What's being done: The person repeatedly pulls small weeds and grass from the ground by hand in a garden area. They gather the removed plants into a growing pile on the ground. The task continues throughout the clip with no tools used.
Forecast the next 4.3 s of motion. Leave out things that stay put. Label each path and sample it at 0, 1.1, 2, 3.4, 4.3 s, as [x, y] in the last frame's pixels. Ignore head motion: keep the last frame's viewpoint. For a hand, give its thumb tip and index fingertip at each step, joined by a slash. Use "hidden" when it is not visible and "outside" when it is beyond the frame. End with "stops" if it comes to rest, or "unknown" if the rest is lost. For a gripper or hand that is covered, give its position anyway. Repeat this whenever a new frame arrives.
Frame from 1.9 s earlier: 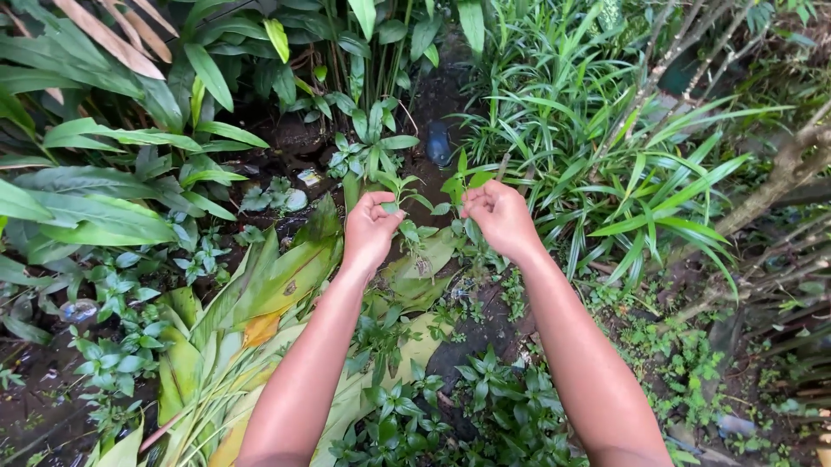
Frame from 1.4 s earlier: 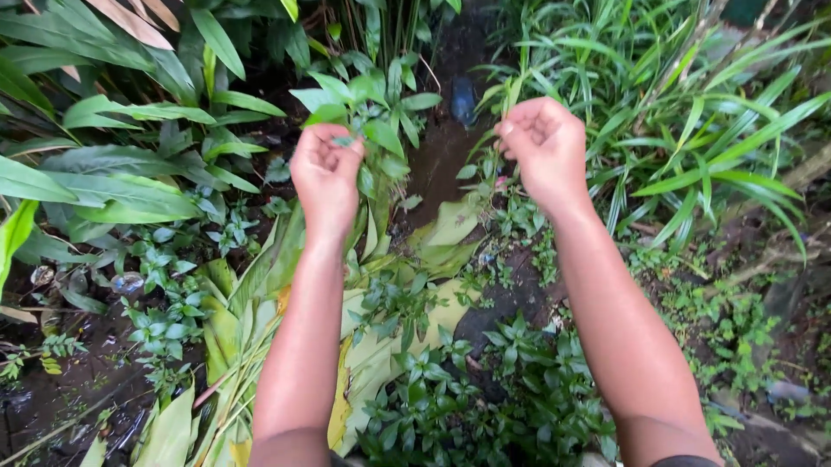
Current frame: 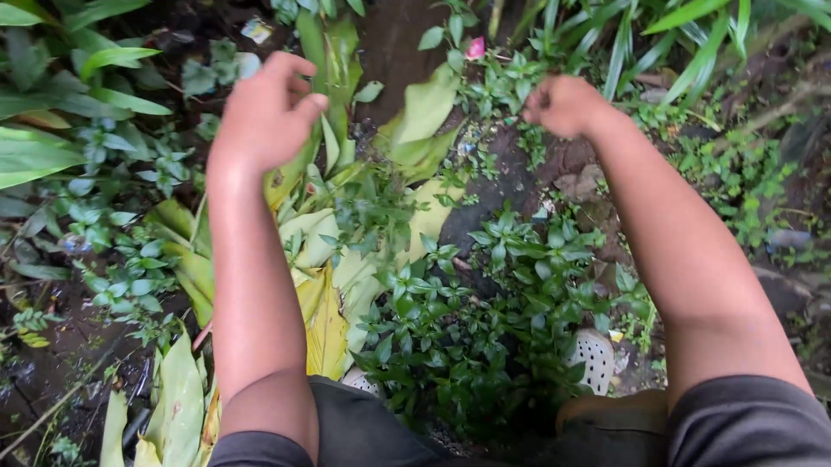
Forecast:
left hand: [323, 98]/[311, 72] [430, 216]/[419, 209] [435, 186]/[425, 180] [424, 187]/[412, 183] [442, 186]/[433, 176]
right hand: [524, 117]/[528, 116] [488, 135]/[482, 130] [531, 152]/[537, 130] [560, 106]/[562, 106] [518, 163]/[526, 153]

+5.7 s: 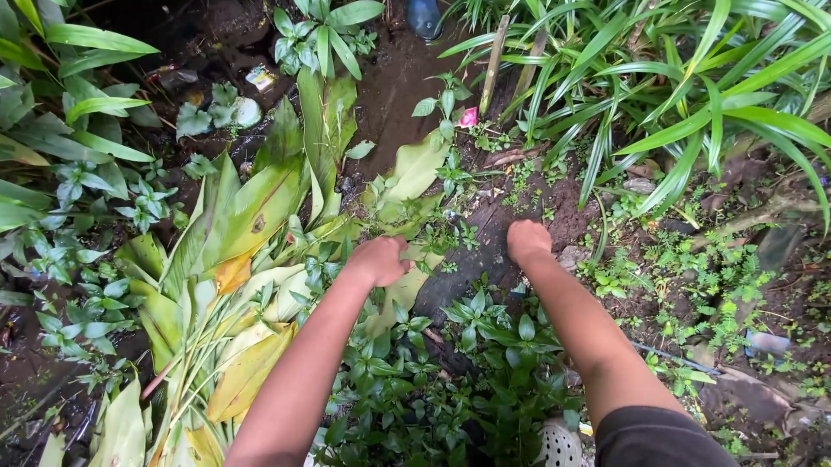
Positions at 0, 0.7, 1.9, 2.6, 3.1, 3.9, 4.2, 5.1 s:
left hand: [413, 263]/[406, 251] [385, 282]/[374, 272] [405, 287]/[398, 273] [412, 282]/[405, 270] [416, 284]/[412, 270] [419, 279]/[415, 268] [423, 282]/[416, 273] [423, 276]/[417, 265]
right hand: [518, 241]/[519, 248] [508, 202]/[511, 176] [527, 195]/[526, 200] [492, 217]/[484, 216] [544, 213]/[542, 210] [519, 209]/[517, 212] [529, 165]/[571, 147] [486, 172]/[485, 165]

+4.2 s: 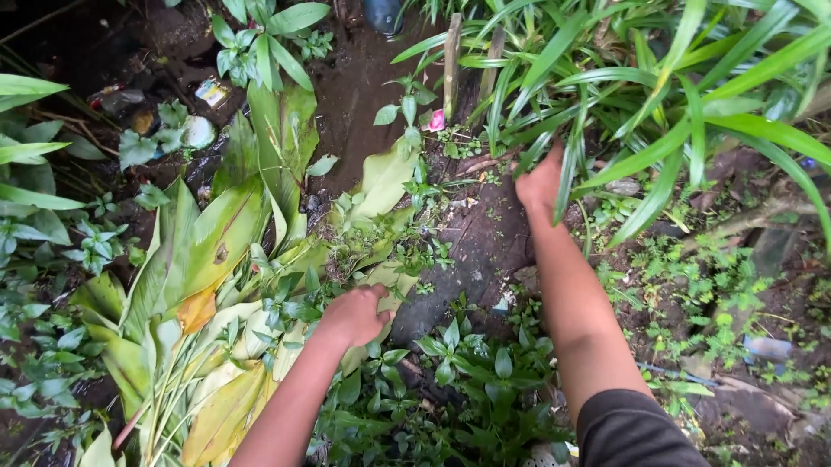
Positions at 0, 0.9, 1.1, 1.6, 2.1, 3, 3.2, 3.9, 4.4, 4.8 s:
broad-leaved weed stalk: [405, 105] [405, 105] [405, 105] [405, 105] [405, 105] [405, 105] [405, 105] [405, 105] [405, 105] [389, 125]
left hand: [391, 313]/[385, 300] [391, 306]/[387, 291] [383, 307]/[377, 284] [386, 304]/[381, 291] [394, 305]/[390, 292] [355, 306]/[356, 277] [358, 314]/[364, 288] [348, 318]/[348, 277] [352, 289]/[350, 262] [334, 284]/[325, 269]
right hand: [504, 169]/[548, 146] [458, 180]/[456, 172] [492, 148]/[491, 129] [502, 176]/[506, 179] [405, 214]/[421, 178] [502, 4]/[491, 38] [514, 47]/[531, 22] [429, 234]/[455, 227] [396, 169]/[416, 145] [402, 152]/[406, 149]

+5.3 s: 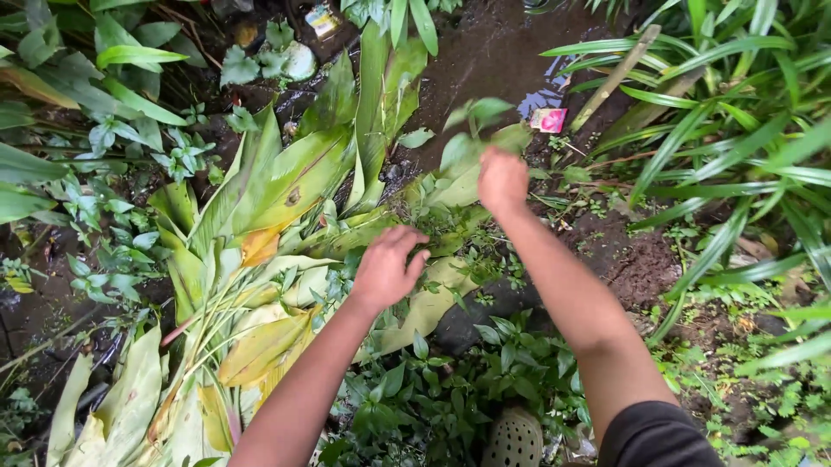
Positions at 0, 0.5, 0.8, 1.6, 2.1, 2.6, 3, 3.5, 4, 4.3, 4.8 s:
dark green leafy sprig: hidden hidden hidden hidden hidden [297, 300] [307, 302] [294, 296] [338, 321] [389, 306] [375, 303]
tangled bunch of small-leaved weeds: hidden hidden [425, 231] [425, 231] [386, 245] [356, 283] [393, 275] [370, 279] [437, 250] [451, 243] [544, 240]
left hand: [426, 255]/[429, 243] [381, 261]/[377, 242] [381, 296]/[375, 264] [361, 302]/[354, 275] [327, 301]/[325, 299] [266, 293]/[273, 286] [285, 293]/[287, 287] [256, 294]/[260, 290] [333, 310]/[335, 302] [384, 292]/[387, 285] [447, 321]/[447, 280]
right hand: [486, 165]/[487, 175] [402, 250]/[406, 211] [526, 243]/[542, 220] [500, 205]/[513, 212] [401, 252]/[404, 255] [384, 297]/[380, 244] [407, 277]/[414, 280] [386, 292]/[387, 293] [475, 281]/[481, 261] [482, 288]/[478, 278] [549, 327]/[576, 297]

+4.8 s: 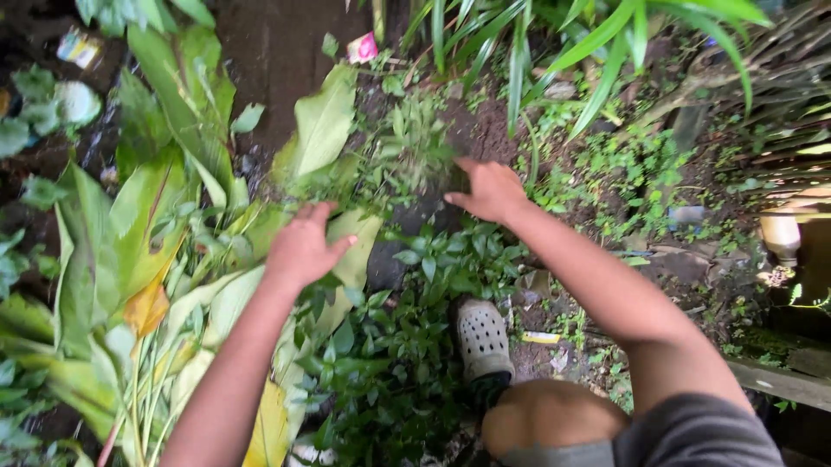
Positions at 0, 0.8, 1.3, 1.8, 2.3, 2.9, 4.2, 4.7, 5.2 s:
dark green leafy sprig: [294, 284] [270, 296] stops
left hand: [353, 241]/[337, 210] [450, 223]/[446, 210] [477, 218]/[473, 208] [505, 217]/[501, 207] [418, 226]/[416, 211] [396, 261]/[394, 237] [505, 219]/[499, 201] [532, 222]/[514, 198] [519, 231]/[515, 221]
right hand: [446, 205]/[454, 171] [534, 156]/[527, 160] [599, 111]/[613, 94] [572, 149]/[574, 155] [572, 169]/[575, 177] [470, 228]/[481, 229] [466, 235]/[463, 236] [595, 166]/[613, 142] [572, 187]/[571, 195]

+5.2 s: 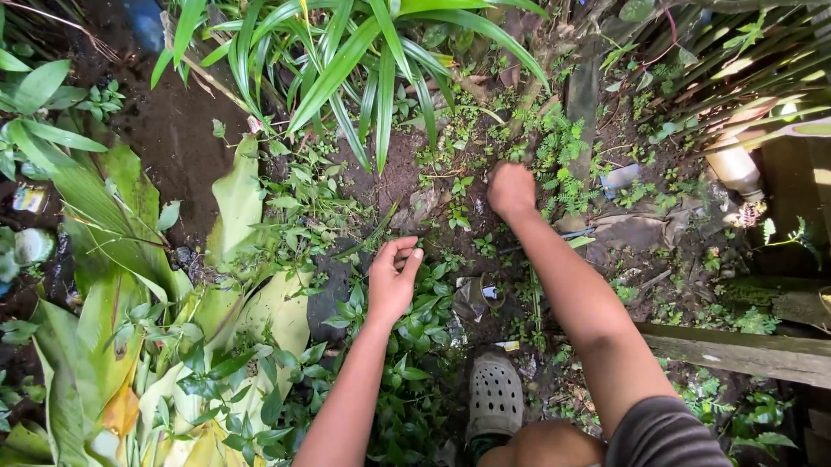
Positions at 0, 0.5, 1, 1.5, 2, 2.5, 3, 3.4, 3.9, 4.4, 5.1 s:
left hand: [418, 252]/[416, 242] [415, 259]/[415, 250] [411, 255]/[412, 246] [402, 254]/[403, 244] [405, 257]/[406, 248] [395, 258]/[397, 249] [403, 260]/[405, 251] [400, 261]/[402, 252] [381, 266]/[383, 256] [367, 277]/[368, 267] [384, 280]/[387, 269]
right hand: [491, 184]/[495, 191] [488, 171]/[498, 153] [461, 206]/[461, 209] [494, 152]/[503, 142] [441, 195]/[434, 191] [491, 153]/[494, 154] [477, 176]/[481, 169] [459, 154]/[465, 130] [400, 221]/[406, 224] [445, 200]/[450, 201] [446, 230]/[454, 217]

